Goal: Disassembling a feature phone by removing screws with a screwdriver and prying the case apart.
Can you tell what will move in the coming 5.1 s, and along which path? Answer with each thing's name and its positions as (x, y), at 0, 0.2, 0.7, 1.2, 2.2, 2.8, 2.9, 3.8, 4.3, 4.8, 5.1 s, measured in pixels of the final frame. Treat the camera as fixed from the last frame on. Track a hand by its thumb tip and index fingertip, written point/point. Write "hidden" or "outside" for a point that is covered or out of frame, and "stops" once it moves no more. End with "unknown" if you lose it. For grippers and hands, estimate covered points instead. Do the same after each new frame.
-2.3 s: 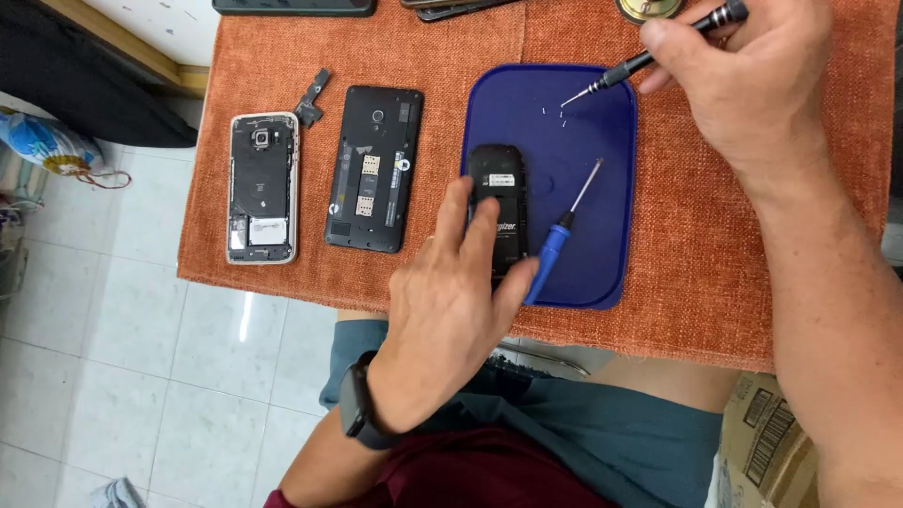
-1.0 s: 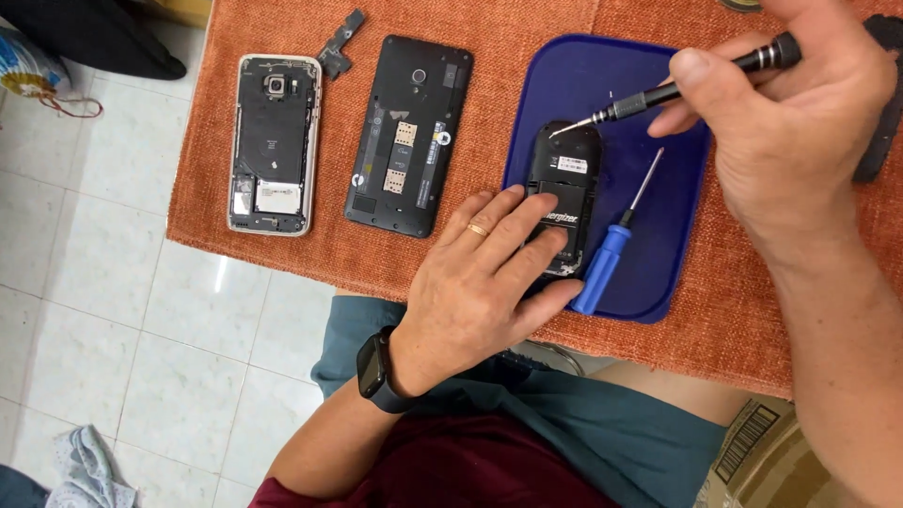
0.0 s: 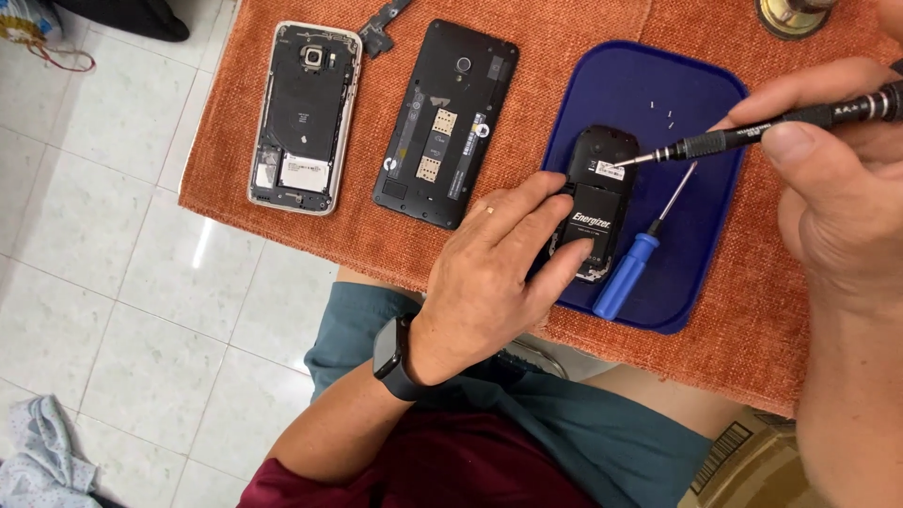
black precision screwdriver: (762, 131) (760, 138) (737, 159) (708, 175) (702, 189) (656, 324) (670, 330) (714, 310) (730, 281) (723, 281) (710, 278)
tiny silver screw: (615, 167) (603, 178) (592, 204) (578, 234) (569, 237) hidden hidden hidden hidden hidden hidden
left hand: (587, 243)/(567, 199) (585, 243)/(565, 199) (582, 243)/(560, 192) (580, 241)/(565, 215) (577, 240)/(561, 228) (579, 242)/(562, 242) (585, 242)/(568, 243) (570, 237)/(574, 220) (568, 219)/(595, 204) (574, 229)/(588, 182) (576, 225)/(593, 187)
right hand: (780, 128)/(875, 6) (780, 140)/(868, 10) (762, 165)/(837, 42) (729, 181)/(773, 56) (709, 185)/(759, 76) (629, 326)/(638, 334) (638, 336)/(656, 339) (733, 311)/(857, 304) (761, 271)/(864, 249) (739, 270)/(864, 239) (721, 265)/(830, 238)

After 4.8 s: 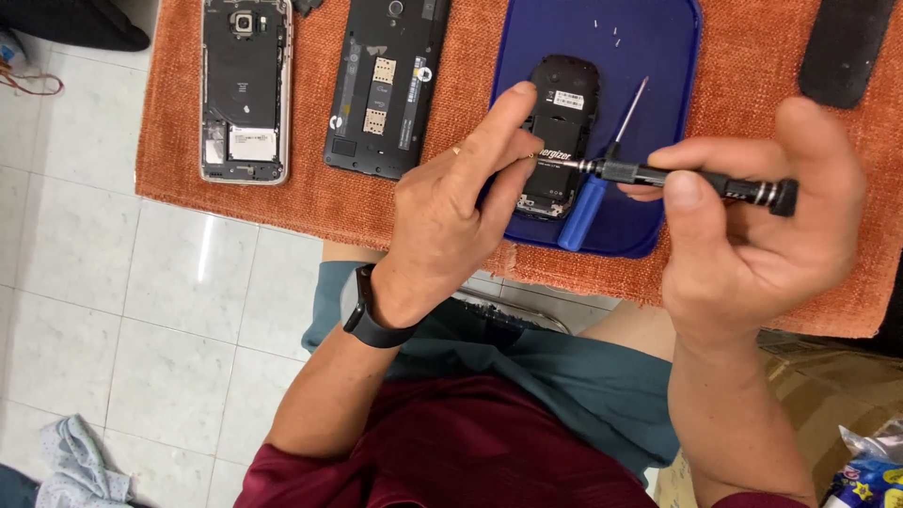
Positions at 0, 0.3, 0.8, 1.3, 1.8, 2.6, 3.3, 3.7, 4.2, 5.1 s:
black precision screwdriver: (669, 178) (657, 179) (655, 185) (646, 190) (633, 202) (639, 186) (693, 212) (676, 235) (662, 235) (637, 199)
tiny silver screw: hidden hidden hidden hidden hidden hidden (564, 192) (565, 218) (559, 217) hidden
left hand: (525, 156)/(520, 95) (526, 153)/(528, 101) (528, 153)/(530, 105) (532, 149)/(538, 104) (529, 152)/(535, 109) (534, 159)/(537, 107) (481, 169)/(539, 113) (506, 163)/(549, 148) (528, 170)/(547, 150) (525, 166)/(550, 149)
right hand: (685, 166)/(795, 100) (668, 165)/(764, 108) (661, 177)/(754, 124) (654, 183)/(736, 138) (628, 192)/(631, 179) (633, 163)/(691, 123) (683, 197)/(756, 136) (672, 226)/(728, 174) (651, 218)/(707, 181) (589, 181)/(601, 141)

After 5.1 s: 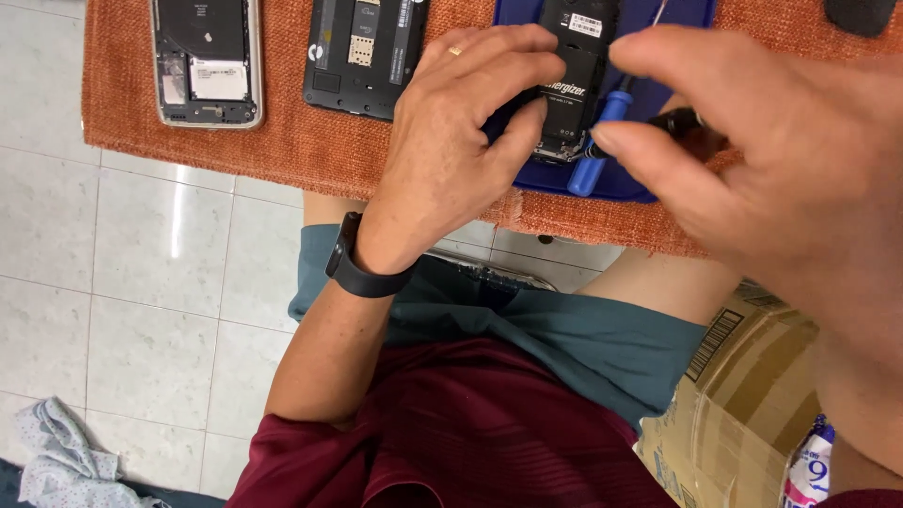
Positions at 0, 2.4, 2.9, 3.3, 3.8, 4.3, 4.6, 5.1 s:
black precision screwdriver: (663, 127) (659, 118) (645, 130) (637, 137) (646, 139) (633, 149) stops
black Energizer feature phone: (569, 76) (566, 84) (565, 84) (563, 86) stops
left hand: (533, 97)/(562, 74) (536, 105)/(559, 89) (534, 108)/(558, 92) (530, 111)/(556, 94) (523, 111)/(550, 99) (523, 112)/(550, 102) (523, 114)/(550, 104) (534, 109)/(561, 84)
right hand: (608, 110)/(626, 58) (600, 111)/(646, 89) unknown

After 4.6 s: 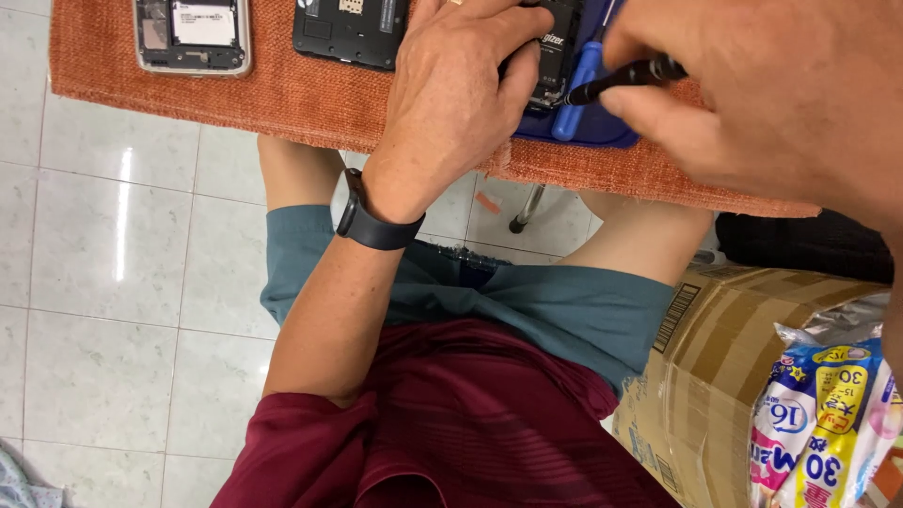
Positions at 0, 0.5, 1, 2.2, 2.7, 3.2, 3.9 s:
black precision screwdriver: (621, 79) (628, 75) outside outside outside outside outside
black Energizer feature phone: (550, 31) (553, 27) outside stops
left hand: (521, 44)/(546, 34) (531, 41)/(555, 16) (562, 61)/(553, 15) (569, 76)/(554, 45) (566, 70)/(554, 47) (564, 66)/(555, 41) (567, 60)/(554, 41)
right hand: (603, 89)/(633, 66) (589, 82)/(641, 59) outside outside outside outside outside

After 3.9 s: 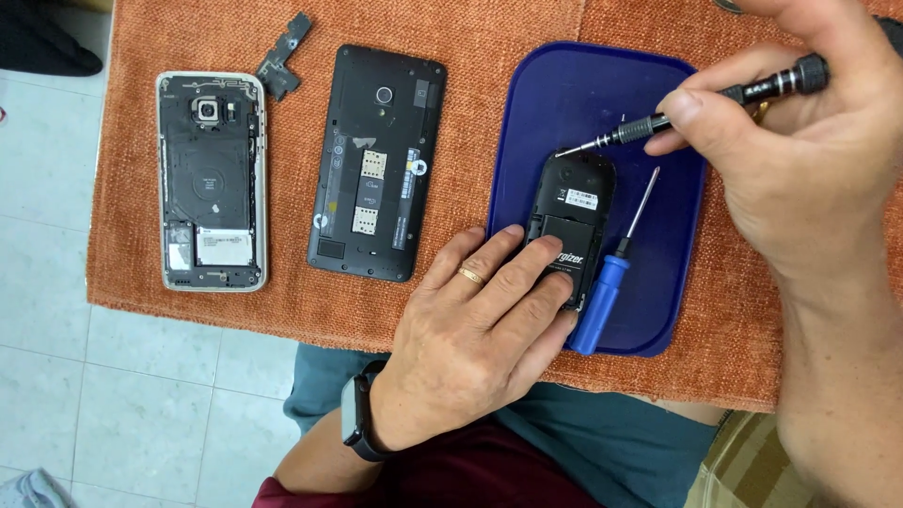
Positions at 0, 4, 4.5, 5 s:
black precision screwdriver: (689, 114) (606, 91) hidden hidden
black Energizer feature phone: (567, 231) (578, 241) (578, 238) (579, 252)
left hand: (579, 308)/(565, 286) (584, 300)/(575, 268) (584, 297)/(576, 268) (592, 325)/(579, 277)
right hand: (670, 86)/outside (604, 76)/(635, 102) unknown

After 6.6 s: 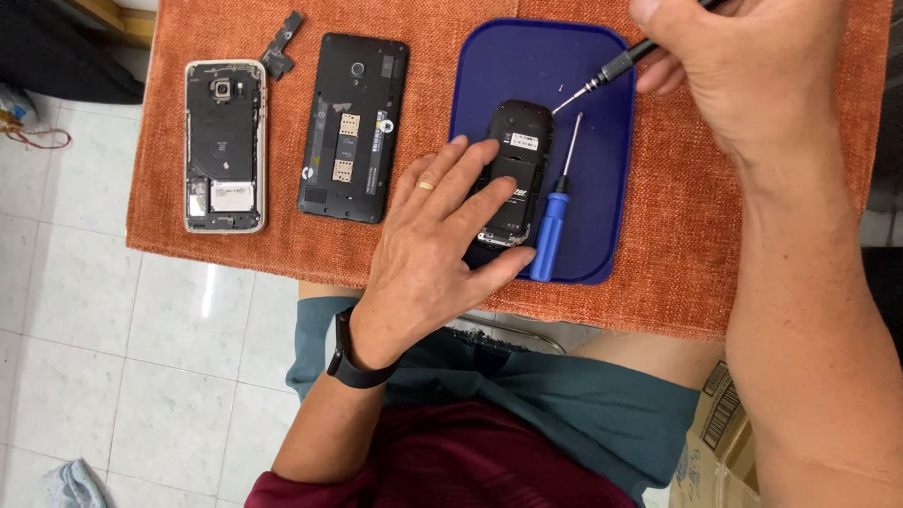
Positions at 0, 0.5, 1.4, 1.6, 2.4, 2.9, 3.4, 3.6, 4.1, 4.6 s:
black precision screwdriver: (642, 48) (633, 55) (627, 59) (625, 60) (647, 64) (640, 73) (631, 76) (634, 70) (624, 56) (622, 53)
tiny silver screw: (553, 113) (552, 118) (551, 115) (553, 114) (557, 133) (559, 145) (558, 143) (558, 139) (540, 118) (539, 112)
left hand: (530, 249)/(511, 183) (533, 251)/(512, 176) (535, 249)/(513, 180) (536, 249)/(514, 178) (524, 227)/(542, 187) (528, 218)/(524, 173) stops
right hand: outside/(664, 19) (628, 3)/(644, 31) (619, 8)/(636, 34) (622, 18)/(636, 41) (638, 8)/(656, 40) (629, 33)/(659, 61) (606, 40)/(638, 65) (617, 27)/(642, 54) (620, 7)/(636, 24) (616, 5)/(631, 17)

